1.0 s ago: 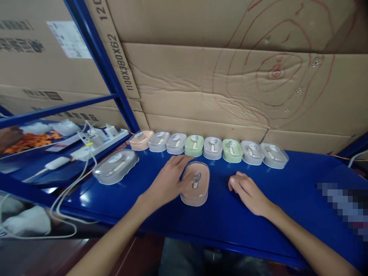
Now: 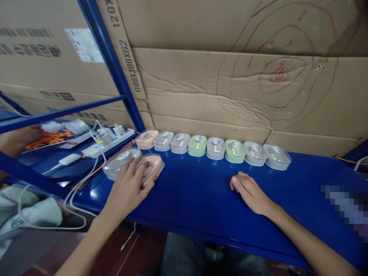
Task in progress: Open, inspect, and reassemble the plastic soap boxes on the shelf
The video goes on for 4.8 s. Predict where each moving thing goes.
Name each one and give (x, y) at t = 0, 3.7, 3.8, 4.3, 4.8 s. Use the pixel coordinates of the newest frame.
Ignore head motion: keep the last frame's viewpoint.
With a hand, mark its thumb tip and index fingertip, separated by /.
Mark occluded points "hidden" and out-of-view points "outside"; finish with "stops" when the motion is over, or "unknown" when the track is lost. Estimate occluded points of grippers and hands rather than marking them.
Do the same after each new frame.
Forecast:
clear soap box lid with sticker: (277, 155) (277, 155) (277, 155) (278, 158) (263, 153)
gray slotted soap box tray: (277, 158) (277, 158) (277, 158) (278, 161) (261, 157)
left hand: (154, 176)/(151, 165) (146, 172)/(137, 159) (148, 172)/(140, 157) (222, 158)/(221, 156) (222, 159)/(219, 153)
right hand: (232, 177)/(234, 193) (330, 156)/(329, 174) (308, 156)/(305, 160) (270, 163)/(283, 157) (260, 166)/(263, 149)

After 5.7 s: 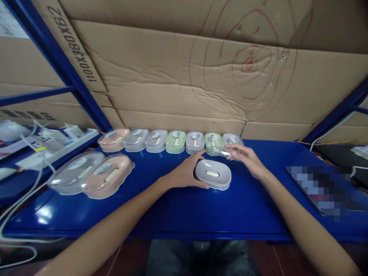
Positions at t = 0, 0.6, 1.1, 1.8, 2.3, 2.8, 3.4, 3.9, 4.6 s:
clear soap box lid with sticker: (232, 153) (244, 165) (252, 168) stops
gray slotted soap box tray: (213, 173) (210, 172) (208, 172) (214, 166) (229, 152) (233, 150) (214, 161) (211, 165) (209, 167)
cream soap box base: (213, 176) (210, 175) (208, 175) (209, 178) (209, 173) (209, 165) (202, 168) (210, 170) (209, 168)
left hand: (210, 191)/(209, 153) (207, 191)/(208, 162) (208, 192)/(212, 160) (208, 189)/(209, 154) (207, 189)/(208, 165) (207, 181)/(207, 151) (209, 181)/(209, 151) (209, 183)/(210, 154) (204, 171)/(207, 153)
right hand: (229, 153)/(224, 150) (246, 174)/(241, 157) (206, 193)/(201, 167) (213, 169)/(210, 162) (245, 140)/(225, 143) (236, 151)/(229, 143) (212, 174)/(214, 153) (210, 179)/(209, 157) (207, 182)/(206, 157)

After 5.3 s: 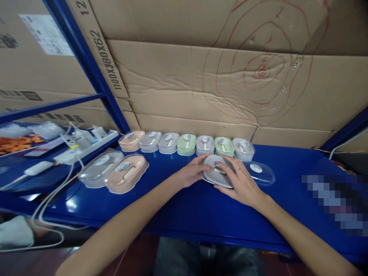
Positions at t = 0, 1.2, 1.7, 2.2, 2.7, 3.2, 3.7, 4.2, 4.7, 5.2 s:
clear soap box lid with sticker: (259, 172) (259, 172) (259, 172) (245, 172) (247, 158) (221, 170) (220, 169) (219, 163) (220, 164) (214, 164)
gray slotted soap box tray: (218, 170) (218, 165) (216, 163) (212, 163) (208, 160) (217, 171) (218, 173) (218, 167) (220, 168) (214, 167)
cream soap box base: (219, 172) (218, 166) (216, 164) (212, 165) (208, 161) hidden hidden hidden hidden hidden
left hand: (216, 171)/(217, 158) (212, 166)/(213, 159) (211, 161)/(212, 156) (208, 155)/(210, 155) (200, 148)/(206, 151) (211, 152)/(220, 160) (221, 165)/(220, 160) (214, 159)/(214, 156) (214, 162)/(215, 157) (211, 154)/(207, 152)
right hand: (216, 185)/(215, 163) (223, 167)/(224, 163) (227, 165)/(230, 158) (238, 183)/(235, 165) (241, 166)/(241, 152) (218, 185)/(219, 157) (217, 185)/(218, 157) (230, 162)/(225, 159) (230, 163)/(226, 161) (223, 173)/(225, 174)

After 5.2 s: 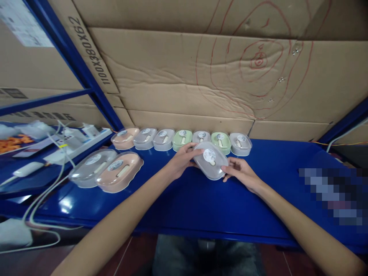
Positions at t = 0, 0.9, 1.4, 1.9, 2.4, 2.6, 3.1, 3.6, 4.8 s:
clear soap box lid with sticker: (210, 159) (193, 168) (155, 174) (144, 173) (140, 176) stops
gray slotted soap box tray: (210, 163) (193, 171) (156, 177) (144, 176) (141, 179) stops
left hand: (206, 150)/(203, 147) (205, 175)/(204, 156) (168, 186)/(170, 166) (158, 179)/(156, 163) (129, 163)/(121, 153) (130, 164)/(116, 154) (140, 172)/(136, 158) (138, 176)/(135, 159) (133, 170)/(118, 156)

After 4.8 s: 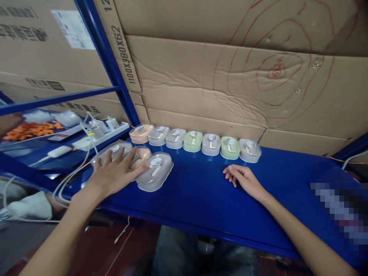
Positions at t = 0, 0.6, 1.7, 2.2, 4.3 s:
clear soap box lid with sticker: (250, 149) (250, 149) (250, 149) (250, 148) (262, 153)
left hand: (146, 163)/(134, 148) (147, 163)/(135, 148) (146, 164)/(135, 149) (146, 164)/(134, 150) (238, 163)/(230, 138)
right hand: (228, 166)/(223, 175) (228, 166)/(223, 175) (241, 158)/(236, 164) (245, 160)/(247, 149) (253, 152)/(259, 142)

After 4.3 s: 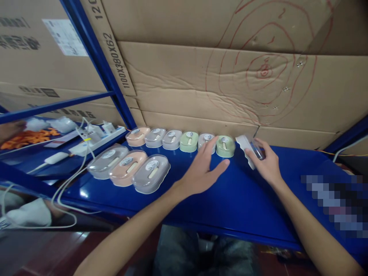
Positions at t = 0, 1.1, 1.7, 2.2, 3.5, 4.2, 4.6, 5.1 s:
clear soap box lid with sticker: (255, 150) (259, 144) (251, 157) (255, 154) stops
gray slotted soap box tray: (248, 151) (216, 157) (217, 157) (232, 161) (250, 169) (234, 166) (218, 171) (217, 171)
cream soap box base: (245, 153) (215, 158) (216, 158) (228, 164) (221, 172) (217, 173) stops
left hand: (230, 160)/(223, 137) (203, 141)/(216, 143) (206, 141)/(216, 144) (230, 150)/(224, 147) (215, 187)/(219, 164) (215, 192)/(215, 160) (212, 193)/(213, 157) (216, 189)/(217, 160)
right hand: (246, 149)/(253, 140) (256, 148)/(259, 137) (251, 163)/(249, 149) (233, 165)/(229, 150) (256, 182)/(245, 164) (238, 180)/(229, 160) (221, 185)/(214, 168) (220, 186)/(212, 165)

